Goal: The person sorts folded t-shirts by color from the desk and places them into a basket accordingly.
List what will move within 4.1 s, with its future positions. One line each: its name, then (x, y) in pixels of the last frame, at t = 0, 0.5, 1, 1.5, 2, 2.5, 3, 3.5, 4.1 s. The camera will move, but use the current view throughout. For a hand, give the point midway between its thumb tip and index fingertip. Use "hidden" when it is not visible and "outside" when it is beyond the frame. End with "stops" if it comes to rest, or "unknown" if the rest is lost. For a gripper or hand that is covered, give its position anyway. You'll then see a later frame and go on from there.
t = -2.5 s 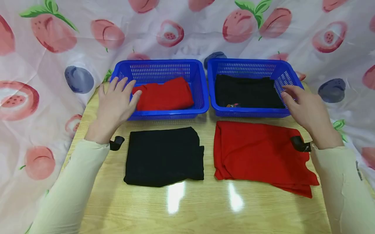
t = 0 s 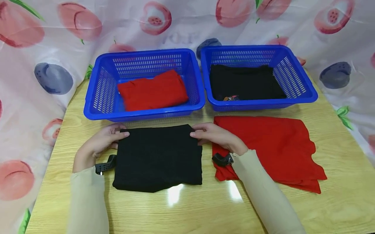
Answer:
folded black t-shirt: (158, 158) (158, 156) (160, 156) (165, 153) (168, 153) (167, 150) (167, 150) (169, 151) (178, 157)
left hand: (128, 133) (130, 132) (131, 131) (138, 129) (142, 130) (143, 127) (146, 127) (148, 127) (157, 138)
right hand: (192, 130) (192, 130) (192, 131) (194, 127) (200, 126) (195, 130) (188, 132) (192, 131) (200, 131)

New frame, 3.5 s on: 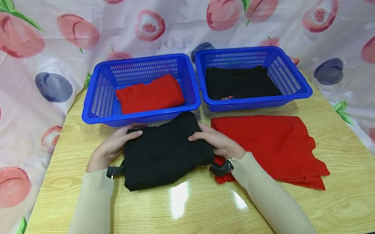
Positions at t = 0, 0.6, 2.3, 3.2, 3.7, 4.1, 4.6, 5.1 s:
folded black t-shirt: (166, 152) (176, 157) (183, 117) (186, 115) (188, 115) (187, 113) (183, 107) (179, 105)
left hand: (145, 130) (154, 140) (138, 110) (141, 110) unknown
right hand: (189, 131) (196, 129) (216, 103) (220, 100) (223, 101) (221, 102) (225, 95) (218, 103)

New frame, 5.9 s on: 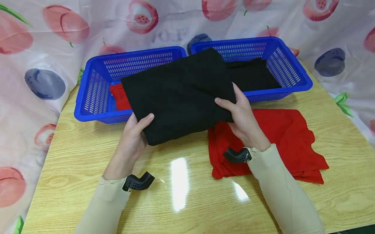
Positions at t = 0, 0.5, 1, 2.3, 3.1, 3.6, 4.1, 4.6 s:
folded black t-shirt: (180, 97) (186, 95) (190, 91) (210, 77) (244, 59) (250, 54) (248, 57) (245, 62)
left hand: (153, 107) (165, 114) (165, 111) (177, 87) (203, 65) (210, 63) (212, 64) (216, 71)
right hand: (219, 88) (225, 85) (231, 84) (254, 73) (284, 66) (291, 62) (290, 59) (279, 61)

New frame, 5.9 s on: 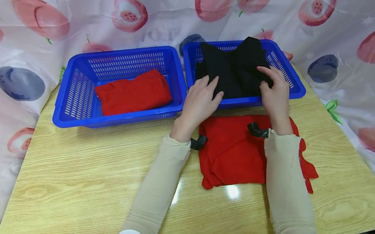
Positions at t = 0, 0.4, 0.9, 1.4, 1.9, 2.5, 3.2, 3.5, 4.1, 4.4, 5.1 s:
folded black t-shirt: (236, 74) (233, 75) (232, 77) (231, 77) stops
left hand: (221, 85) (221, 87) (221, 89) (218, 91) (217, 93) (216, 93) (218, 94) (219, 95) (221, 93) (222, 93) (207, 116)
right hand: (262, 73) (254, 79) (253, 81) (257, 80) (259, 80) (260, 81) (260, 81) (260, 81) (264, 77) (270, 72) (259, 77)

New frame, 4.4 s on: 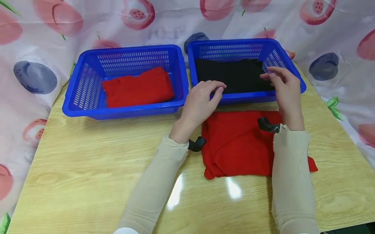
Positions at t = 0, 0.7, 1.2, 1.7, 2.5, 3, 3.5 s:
left hand: (223, 89) (209, 110) (196, 114) (198, 119) (203, 128) (198, 130) (200, 130)
right hand: (268, 71) (259, 75) (251, 84) (254, 92) (286, 113) (297, 118) unknown

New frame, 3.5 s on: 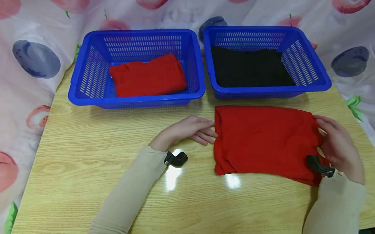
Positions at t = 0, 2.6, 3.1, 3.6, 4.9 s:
folded red t-shirt: (268, 142) (258, 139) (260, 140) (263, 138) (263, 128)
left hand: (215, 126) (226, 132) (225, 135) (224, 132) (223, 122)

